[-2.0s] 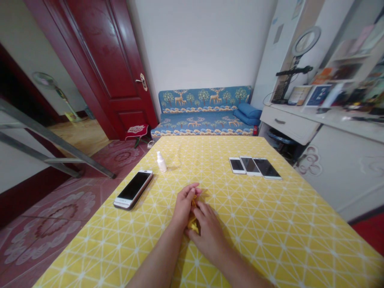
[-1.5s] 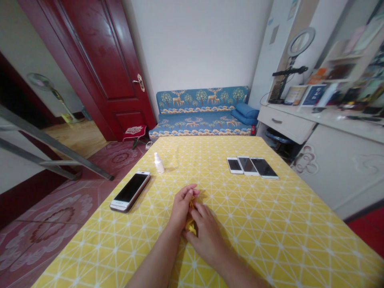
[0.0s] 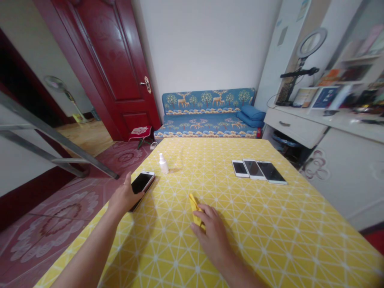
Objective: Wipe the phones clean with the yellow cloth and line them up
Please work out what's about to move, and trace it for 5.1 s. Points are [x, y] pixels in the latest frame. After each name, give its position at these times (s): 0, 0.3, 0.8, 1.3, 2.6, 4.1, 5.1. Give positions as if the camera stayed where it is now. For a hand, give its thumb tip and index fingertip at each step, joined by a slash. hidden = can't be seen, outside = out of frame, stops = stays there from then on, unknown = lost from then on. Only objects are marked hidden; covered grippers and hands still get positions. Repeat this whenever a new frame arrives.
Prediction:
yellow cloth: [196, 211] [196, 210] [226, 206] [215, 204] [203, 203] [218, 194] [222, 185]
white phone with pink back: [140, 186] [139, 183] [202, 192] [204, 198] [216, 205] [205, 198] [204, 205]
left hand: [143, 190]/[129, 172] [146, 189]/[128, 169] [202, 193]/[201, 189] [195, 193]/[212, 198] [200, 201]/[221, 209] [198, 194]/[206, 192] [196, 195]/[215, 202]
right hand: [197, 224]/[192, 215] [200, 223]/[193, 213] [228, 198]/[228, 193] [219, 209]/[215, 203] [208, 215]/[199, 210] [220, 204]/[214, 200] unknown

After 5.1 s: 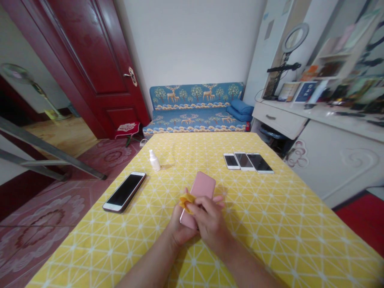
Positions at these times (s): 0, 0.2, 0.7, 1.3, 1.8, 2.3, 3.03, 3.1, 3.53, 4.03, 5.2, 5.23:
yellow cloth: [215, 178] [216, 176] [185, 246] [194, 241] [194, 241] [194, 241] [194, 241] [194, 241] [194, 241] [187, 236] [190, 230] [190, 229]
white phone with pink back: [199, 199] [203, 210] [174, 189] [224, 182] [278, 198] [276, 195] [275, 188] stops
left hand: [190, 190]/[209, 195] [197, 196]/[212, 198] [168, 181]/[181, 176] [202, 195]/[196, 179] [206, 197]/[207, 190] [206, 198]/[207, 192] [206, 199]/[208, 193] [206, 199]/[208, 193] [203, 195]/[205, 190] [198, 192]/[200, 187] unknown

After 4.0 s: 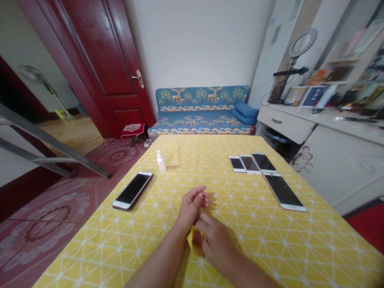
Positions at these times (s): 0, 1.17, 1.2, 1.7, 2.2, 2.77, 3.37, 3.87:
yellow cloth: [194, 237] [197, 231] [197, 230] [200, 222] [240, 194] [210, 208] [202, 212] [212, 208]
white phone with red-brown case: [133, 190] [137, 185] [137, 185] [189, 187] [204, 198] [205, 202] [212, 213] hidden
right hand: [199, 234]/[192, 234] [197, 226]/[202, 236] [197, 226]/[202, 236] [201, 217]/[205, 227] [241, 194]/[241, 192] [215, 208]/[205, 203] [210, 213]/[199, 204] [218, 202]/[209, 196]

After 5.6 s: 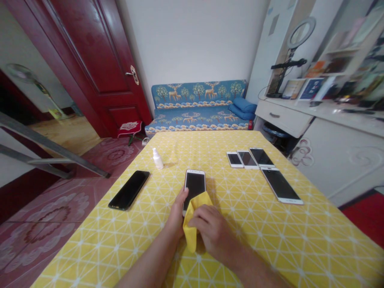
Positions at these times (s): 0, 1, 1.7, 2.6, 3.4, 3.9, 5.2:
yellow cloth: [193, 218] [203, 208] [203, 202] [194, 252] stops
white phone with red-brown case: [194, 193] [209, 201] [192, 194] [200, 189] [242, 188] [253, 184] [260, 184]
left hand: [189, 189]/[193, 186] [203, 202]/[216, 206] [188, 195]/[199, 186] [199, 196]/[195, 178] [208, 205]/[207, 187] [208, 203]/[207, 188] [138, 190]/[121, 184]
right hand: [198, 220]/[192, 224] [209, 213]/[200, 200] [214, 206]/[199, 194] [202, 209]/[213, 186] [237, 196]/[246, 184] [249, 189]/[257, 180] [193, 269]/[181, 242]

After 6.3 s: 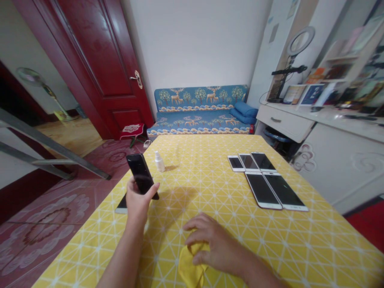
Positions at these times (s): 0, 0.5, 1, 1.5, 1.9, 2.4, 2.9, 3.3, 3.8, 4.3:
yellow cloth: [191, 264] [197, 229] [230, 193] [191, 230] [224, 197] [196, 211] [209, 192] [200, 206] [226, 188] [213, 198]
black phone: [142, 177] [179, 191] [196, 201] [198, 199] [206, 214] [207, 204] [208, 213] [195, 199] [213, 226] [200, 204]
left hand: [157, 181]/[142, 176] [181, 191]/[180, 187] [190, 194]/[207, 200] [188, 194]/[202, 210] [200, 202]/[218, 218] [186, 198]/[212, 216] [191, 197]/[217, 212] [180, 191]/[203, 202] [205, 213]/[219, 225] [194, 196]/[207, 200]
right hand: [193, 267]/[186, 251] [202, 220]/[200, 222] [234, 193]/[236, 184] [197, 225]/[188, 222] [230, 192]/[226, 185] [196, 221]/[193, 218] [218, 202]/[209, 187] [208, 214]/[197, 205] [234, 192]/[226, 187] [218, 204]/[213, 196]

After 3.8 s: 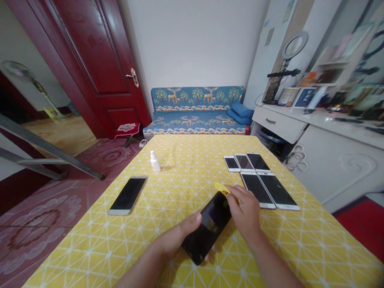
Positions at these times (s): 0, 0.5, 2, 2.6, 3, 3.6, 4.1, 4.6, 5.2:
yellow cloth: [222, 189] [209, 199] [203, 198] [215, 231] [215, 231] [215, 231] [215, 231] [215, 231] [197, 221]
black phone: [208, 227] [196, 205] [191, 202] [185, 192] [212, 200] [221, 197] [224, 185] [234, 186] [236, 187]
left hand: [200, 214]/[215, 225] [190, 197]/[202, 201] [186, 206]/[198, 198] [182, 193]/[187, 186] [209, 219]/[203, 190] [212, 229]/[220, 211] [212, 229]/[220, 215] [212, 227]/[219, 214] [163, 190]/[160, 179]
right hand: [229, 193]/[221, 188] [213, 204]/[209, 197] [213, 205]/[203, 195] [196, 219]/[199, 200] [214, 202]/[219, 187] [217, 203]/[216, 189] [213, 190]/[222, 175] [224, 191]/[231, 179] [191, 226]/[195, 212]

